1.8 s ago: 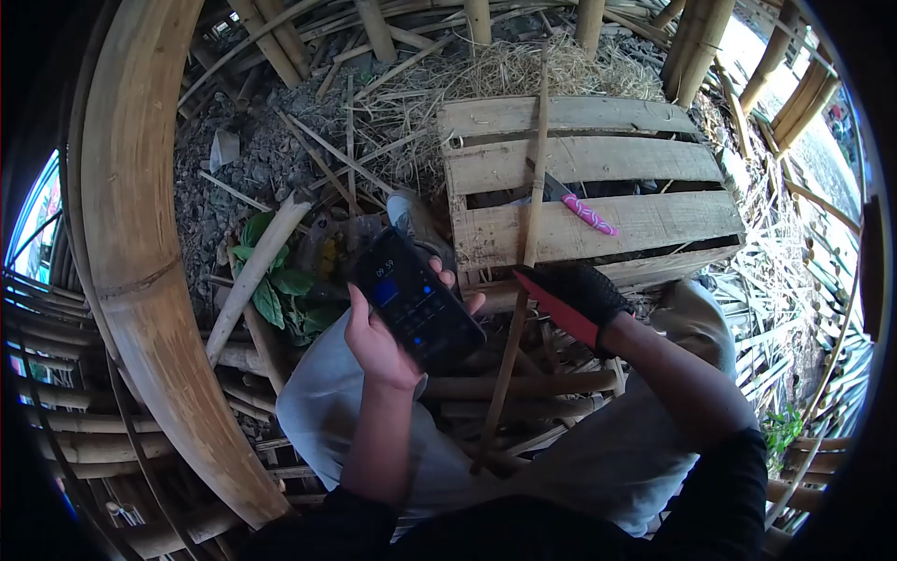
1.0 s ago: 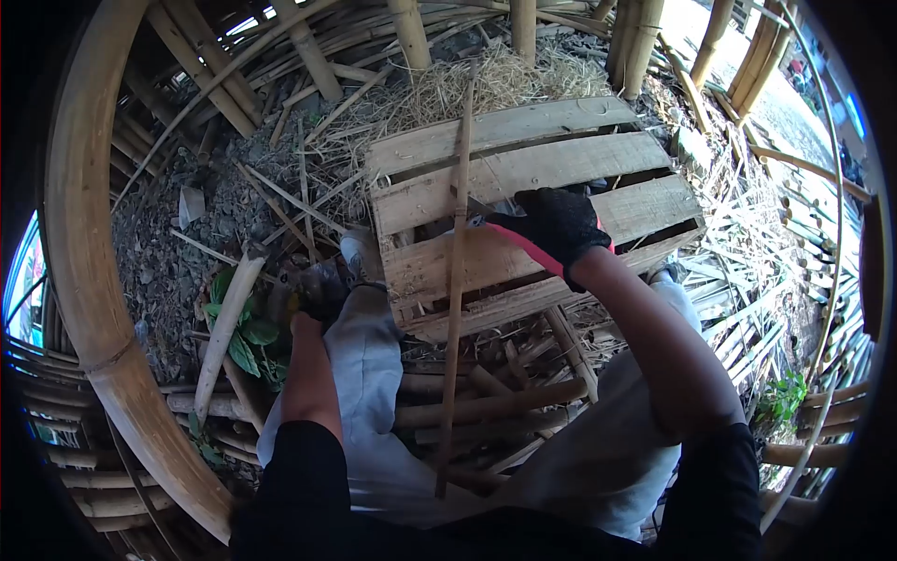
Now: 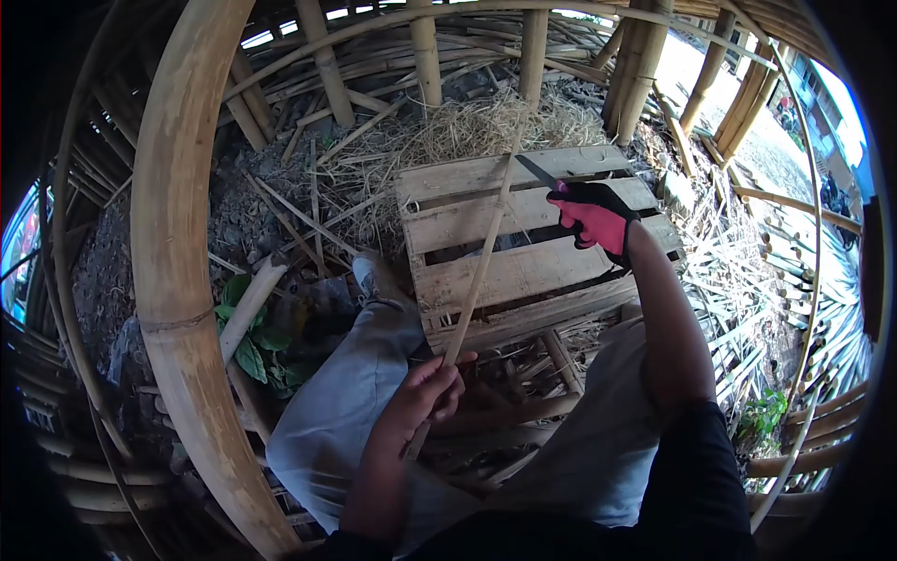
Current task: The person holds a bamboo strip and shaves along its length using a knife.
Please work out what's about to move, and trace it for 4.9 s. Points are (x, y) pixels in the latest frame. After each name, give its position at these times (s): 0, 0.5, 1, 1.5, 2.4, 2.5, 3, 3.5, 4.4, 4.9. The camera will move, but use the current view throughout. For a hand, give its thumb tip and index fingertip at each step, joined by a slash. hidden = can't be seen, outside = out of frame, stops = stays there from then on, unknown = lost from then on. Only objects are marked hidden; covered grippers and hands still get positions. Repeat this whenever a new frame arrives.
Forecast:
long thin bamboo strip: (478, 280) (488, 275) (488, 285) (482, 292) (475, 300) (468, 298) (459, 296) (407, 322) (485, 267) (476, 287)
knife with pink patterned handle: (558, 187) (473, 268) (466, 330) (467, 345) (469, 373) (477, 338) hidden hidden (494, 342) (464, 359)
left hand: (454, 368)/(472, 358) (455, 367)/(467, 365) (451, 372)/(469, 382) (449, 371)/(463, 387) (451, 373)/(466, 391) (444, 373)/(460, 392) (439, 367)/(455, 378) (428, 358)/(440, 371) (453, 381)/(472, 365) (449, 370)/(469, 389)
right hand: (555, 201)/(554, 208) (473, 265)/(498, 281) (493, 337)/(470, 322) (493, 361)/(467, 352) (489, 367)/(468, 325) (496, 338)/(489, 310) (471, 372)/(466, 363) (486, 392)/(456, 386) (518, 354)/(486, 351) (495, 364)/(462, 363)

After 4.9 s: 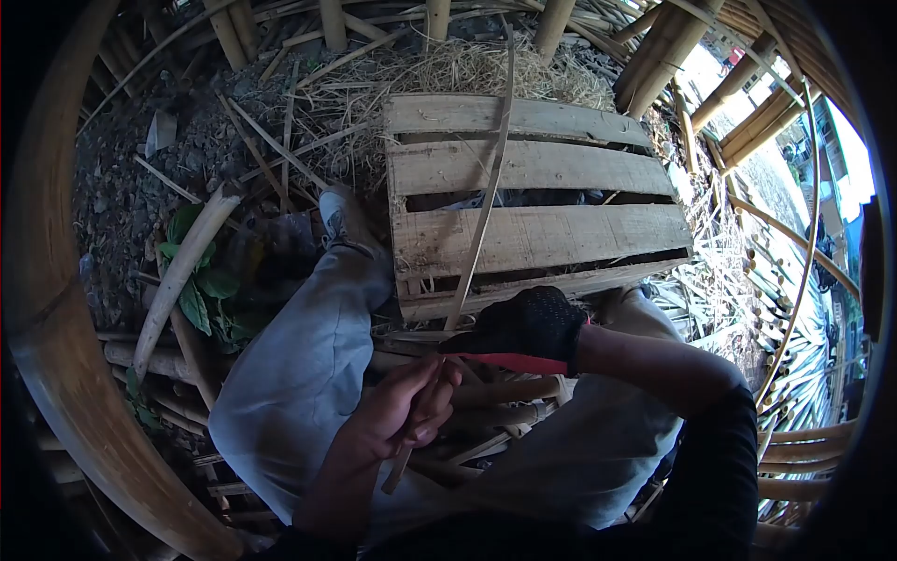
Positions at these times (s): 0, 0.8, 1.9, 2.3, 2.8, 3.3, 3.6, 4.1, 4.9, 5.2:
long thin bamboo strip: (476, 250) (499, 264) (480, 266) (481, 266) (475, 268) (480, 267) (490, 268) (501, 265) (573, 234) (543, 238)
knife with pink patterned handle: (448, 338) (457, 349) (464, 321) (467, 307) (480, 269) (489, 244) (513, 215) (506, 248) (562, 217) (522, 275)
left hand: (430, 354)/(454, 380) (442, 372)/(448, 392) (436, 356)/(448, 386) (426, 358)/(426, 389) (422, 362)/(419, 387) (423, 362)/(422, 392) (424, 367)/(419, 394) (431, 368)/(424, 394) (491, 351)/(499, 373) (454, 365)/(455, 385)
right hand: (487, 350)/(447, 346) (485, 375)/(450, 361) (488, 340)/(474, 323) (505, 322)/(463, 312) (504, 291)/(479, 272) (515, 272)/(492, 250) (521, 244)/(507, 228) (515, 260)/(535, 245) (576, 232)/(590, 211) (546, 277)/(564, 262)

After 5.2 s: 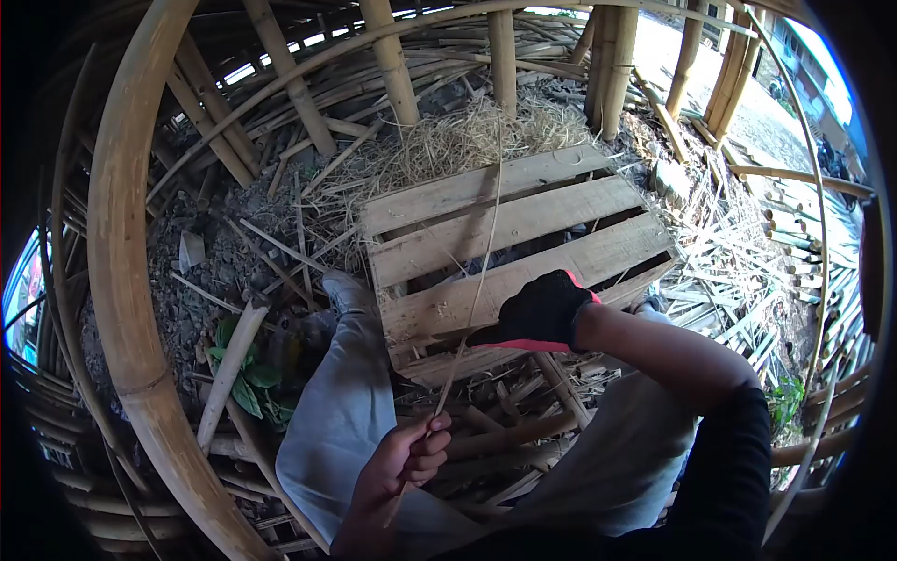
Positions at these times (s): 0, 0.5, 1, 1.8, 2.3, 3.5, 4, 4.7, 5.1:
long thin bamboo strip: (475, 302) (438, 329) (449, 341) (460, 299) (422, 288) (413, 312) stops
knife with pink patterned handle: (474, 334) (477, 272) (473, 329) (476, 260) (484, 268) (486, 288) stops
left hand: (429, 414)/(430, 429) (410, 430)/(411, 448) (415, 433)/(415, 451) (414, 417)/(417, 434) (429, 380)/(409, 356) (474, 398)/(470, 383) (489, 427)/(490, 412) (494, 401)/(482, 395) (499, 422)/(497, 406)
right hand: (487, 332)/(520, 312) (475, 294)/(514, 276) (485, 333)/(507, 311) (493, 265)/(493, 268) (479, 275)/(515, 269) (440, 327)/(474, 270) (411, 340)/(423, 281) (463, 311)/(461, 266) (448, 306)/(447, 269)

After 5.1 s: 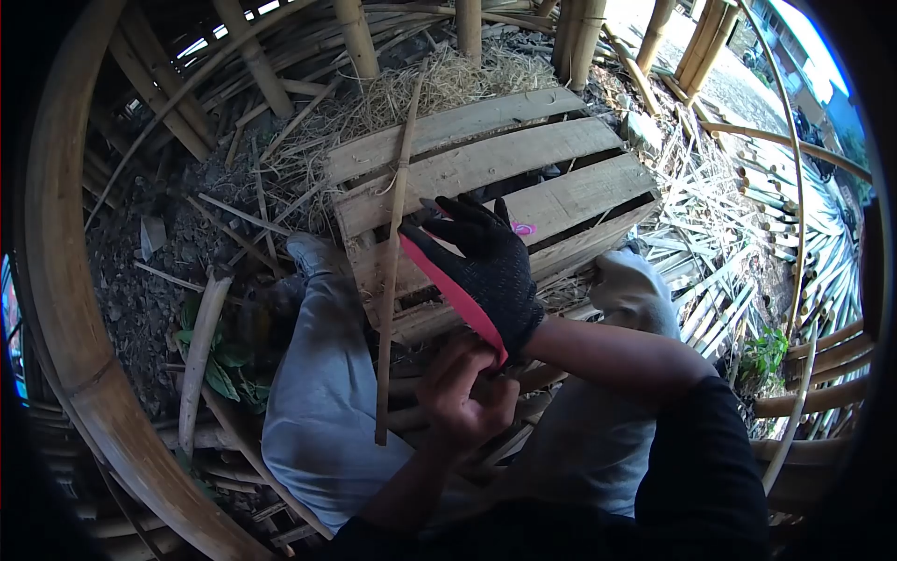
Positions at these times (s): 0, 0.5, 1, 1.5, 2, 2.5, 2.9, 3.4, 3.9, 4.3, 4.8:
long thin bamboo strip: (394, 248) (394, 248) (392, 236) (396, 251) (398, 267) (395, 277) (400, 276) (400, 272) (418, 274) (417, 278) (426, 279)
knife with pink patterned handle: (469, 217) (469, 217) (466, 214) (472, 215) (471, 224) (442, 245) (432, 287) (431, 291) (449, 264) (460, 218) (484, 218)
left hand: (499, 374)/(496, 354) (531, 398)/(527, 377) (385, 367)/(372, 357) (389, 361)/(422, 370) (399, 376)/(421, 370) (418, 385)/(429, 365) (399, 368)/(426, 350) (402, 379)/(414, 383) (409, 374)/(419, 393) (404, 382)/(412, 401) (410, 383)/(418, 402)
right hand: (431, 242)/(426, 202) (421, 290)/(418, 231) (456, 237)/(475, 209) (481, 216)/(487, 213) (469, 235)/(472, 237) (436, 262)/(426, 249) (424, 290)/(454, 275) (427, 307)/(470, 281) (451, 273)/(471, 253) (468, 228)/(489, 223) (487, 237)/(505, 223)

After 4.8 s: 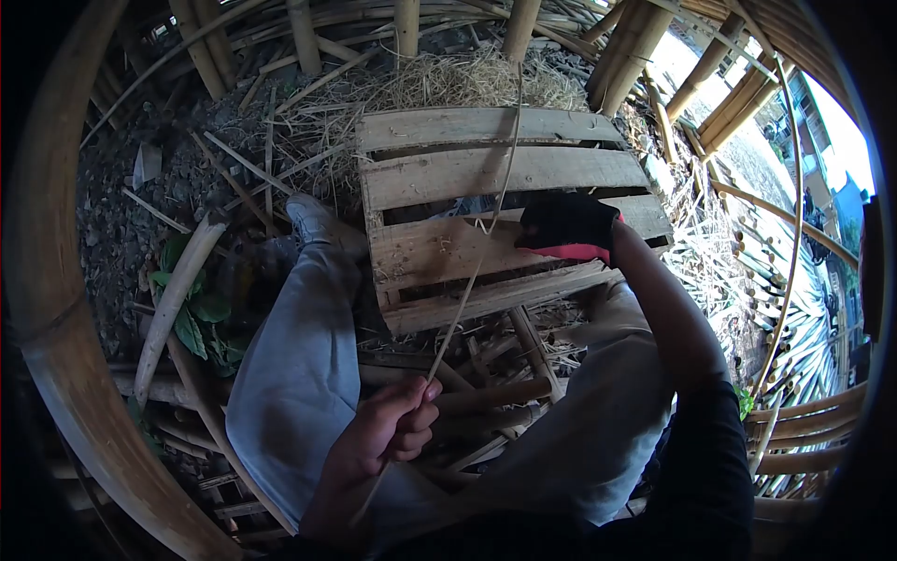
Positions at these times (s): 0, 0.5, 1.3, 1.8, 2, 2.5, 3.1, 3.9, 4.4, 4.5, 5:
long thin bamboo strip: (474, 273) (473, 275) (472, 278) (475, 280) (476, 281) (435, 263) (367, 290) (400, 278) (459, 278) stops
knife with pink patterned handle: (519, 223) (516, 225) (506, 189) (509, 177) (544, 154) (548, 162) (420, 344) (468, 264) (461, 243) (464, 239) (484, 201)
right hand: (520, 244)/(535, 233) (508, 235)/(527, 245) (490, 210)/(512, 208) (500, 197)/(501, 192) (523, 168)/(528, 174) (549, 163)/(543, 181) (425, 355)/(432, 389) (471, 297)/(449, 271) (460, 276)/(448, 264) (455, 276)/(455, 261) (484, 231)/(479, 222)

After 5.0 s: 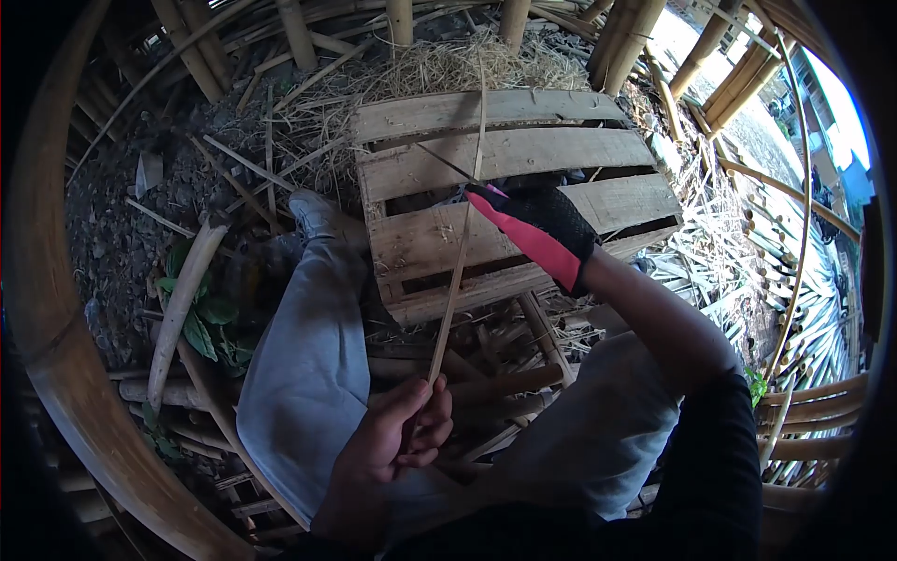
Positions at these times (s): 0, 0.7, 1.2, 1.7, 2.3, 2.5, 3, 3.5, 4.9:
long thin bamboo strip: (458, 269) (455, 259) (439, 257) (439, 265) (451, 250) (446, 245) (440, 243) (449, 241) (483, 261)
knife with pink patterned handle: (482, 187) (441, 353) (448, 337) (471, 278) (459, 305) (457, 294) (457, 277) (454, 306) (550, 164)
left hand: (422, 377)/(446, 391) (415, 364)/(434, 384) (416, 358)/(438, 379) (419, 367)/(436, 385) (417, 357)/(442, 377) (411, 355)/(436, 374) (411, 351)/(434, 372) (413, 358)/(434, 380) (418, 372)/(436, 396)
right hand: (484, 218)/(479, 208) (466, 339)/(453, 301) (457, 322)/(477, 315) (479, 281)/(487, 243) (467, 291)/(472, 272) (468, 274)/(475, 262) (468, 262)/(485, 257) (471, 259)/(492, 260) (548, 144)/(567, 173)

